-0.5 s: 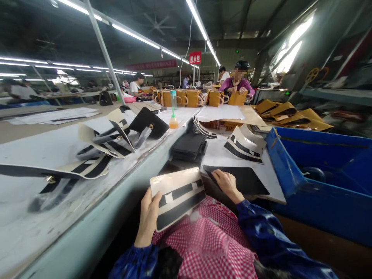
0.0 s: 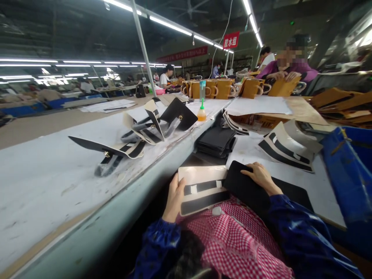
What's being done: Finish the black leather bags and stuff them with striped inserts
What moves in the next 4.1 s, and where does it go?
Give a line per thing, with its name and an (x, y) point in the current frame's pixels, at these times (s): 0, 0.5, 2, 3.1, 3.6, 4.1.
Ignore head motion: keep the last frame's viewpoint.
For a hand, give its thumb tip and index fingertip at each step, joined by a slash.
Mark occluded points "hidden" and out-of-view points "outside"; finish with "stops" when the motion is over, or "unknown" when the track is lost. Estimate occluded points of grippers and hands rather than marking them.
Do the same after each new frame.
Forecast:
cream and black striped bag panel: (203, 189) (198, 195) (207, 183) (210, 186) (207, 185) (210, 188)
black leather sheet: (262, 194) (231, 206) (225, 226) (225, 220) (226, 215) (228, 207)
left hand: (186, 178)/(188, 172) (193, 179)/(196, 175) (209, 190)/(216, 176) (197, 192)/(205, 186) (196, 194)/(204, 186) (199, 199)/(210, 186)
right hand: (240, 168)/(244, 168) (232, 174)/(228, 174) (226, 188)/(215, 182) (224, 184)/(227, 190) (218, 180)/(220, 183) (221, 178)/(215, 175)

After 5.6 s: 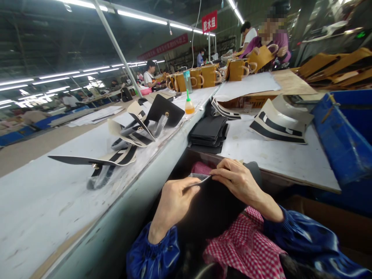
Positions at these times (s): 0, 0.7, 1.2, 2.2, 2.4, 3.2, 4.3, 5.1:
cream and black striped bag panel: (200, 182) (214, 157) (212, 152) (217, 160) (216, 162) (216, 162) (217, 158) (219, 152)
black leather sheet: (214, 208) (204, 185) (203, 183) (213, 191) (215, 190) (227, 185) (222, 192) (226, 189)
left hand: (196, 186)/(204, 185) (190, 173)/(192, 162) (183, 176)/(186, 165) (191, 186)/(198, 176) (190, 185)/(197, 177) (209, 171)/(217, 165) (203, 173)/(210, 171) (214, 165)/(215, 172)
right hand: (214, 175)/(210, 174) (216, 171)/(210, 162) (234, 153)/(235, 155) (245, 157)/(254, 162) (245, 157)/(256, 164) (242, 159)/(253, 168) (239, 155)/(245, 167) (228, 154)/(239, 161)

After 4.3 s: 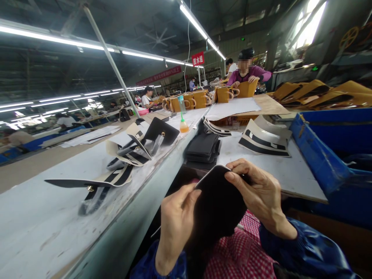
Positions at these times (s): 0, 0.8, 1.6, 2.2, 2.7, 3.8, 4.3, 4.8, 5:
cream and black striped bag panel: (208, 174) (209, 169) (213, 171) (203, 186) (182, 201) (195, 207) (220, 207) outside hidden
black leather sheet: (214, 206) (216, 203) (217, 204) (194, 199) hidden hidden hidden hidden hidden
left hand: (196, 189)/(203, 187) (205, 181)/(206, 188) (212, 176)/(216, 171) (173, 156)/(177, 166) (161, 174)/(176, 163) unknown
right hand: (225, 171)/(231, 182) (216, 171)/(225, 176) (219, 172)/(227, 182) (215, 166)/(203, 156) (193, 178)/(199, 182) (213, 194)/(214, 185) (258, 189)/(250, 189) outside/(303, 125) (247, 134)/(240, 136)

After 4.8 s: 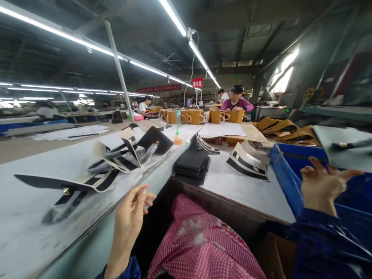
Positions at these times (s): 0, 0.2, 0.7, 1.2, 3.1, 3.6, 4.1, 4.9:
black leather sheet: hidden (192, 158) (190, 159) (178, 234) hidden (204, 209) (202, 210) (108, 225)
cream and black striped bag panel: (73, 184) (73, 184) (73, 184) (73, 184) (65, 197) hidden hidden outside
black and cream bag panel with wrapped handle: (110, 157) (110, 157) (110, 157) (110, 157) (110, 157) (110, 157) (110, 157) (90, 172)
left hand: (146, 190)/(148, 188) (153, 195)/(155, 193) (168, 202)/(171, 203) (180, 208)/(182, 202) (32, 200)/(19, 197) unknown
right hand: (327, 158)/(279, 154) (235, 155)/(229, 155) (195, 167)/(195, 164) (213, 222)/(211, 223) unknown

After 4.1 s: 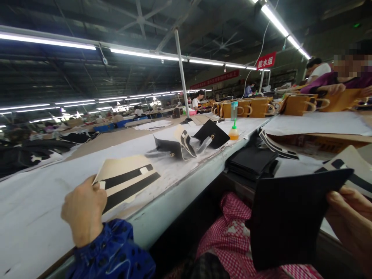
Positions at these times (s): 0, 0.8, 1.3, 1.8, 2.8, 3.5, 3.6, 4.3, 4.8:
black leather sheet: (291, 217) (175, 193) (180, 195) (280, 269) (281, 245) (279, 243) (278, 243) (268, 247) (263, 250)
cream and black striped bag panel: hidden (128, 190) hidden hidden (249, 200) (247, 197) (246, 198) (243, 199) (249, 201)
black and cream bag panel with wrapped handle: (169, 146) (166, 153) (166, 156) stops
right hand: (323, 194)/(323, 189) (164, 167)/(164, 164) (168, 172)/(171, 176) (288, 244)/(272, 249) (269, 216)/(258, 213) (262, 210)/(251, 204) (263, 210)/(252, 204) (263, 211)/(250, 204) (256, 214)/(244, 206)

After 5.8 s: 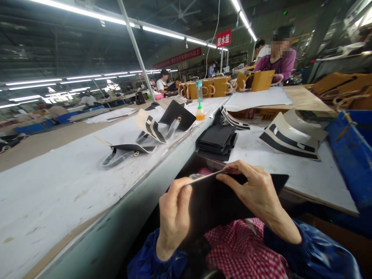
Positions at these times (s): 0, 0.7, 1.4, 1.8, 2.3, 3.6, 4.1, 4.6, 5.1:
black leather sheet: (221, 201) (220, 202) (213, 191) (200, 182) (217, 196) (232, 194) (231, 191) (229, 189) (232, 194)
cream and black striped bag panel: (208, 176) (198, 178) (214, 170) (210, 156) (224, 162) (234, 155) (241, 154) (235, 158) (230, 168)
left hand: (186, 187)/(194, 185) (185, 186)/(190, 185) (191, 178)/(194, 176) (179, 178)/(181, 178) (191, 188)/(198, 182) (210, 176)/(217, 165) (219, 173)/(223, 173) (211, 174)/(216, 173) (214, 181)/(219, 183)
right hand: (218, 172)/(224, 172) (216, 172)/(212, 173) (229, 172)/(224, 164) (240, 162)/(238, 163) (246, 161)/(248, 163) (251, 159)/(249, 163) (250, 164)/(252, 166) (252, 165)/(257, 169) (255, 161)/(259, 170)

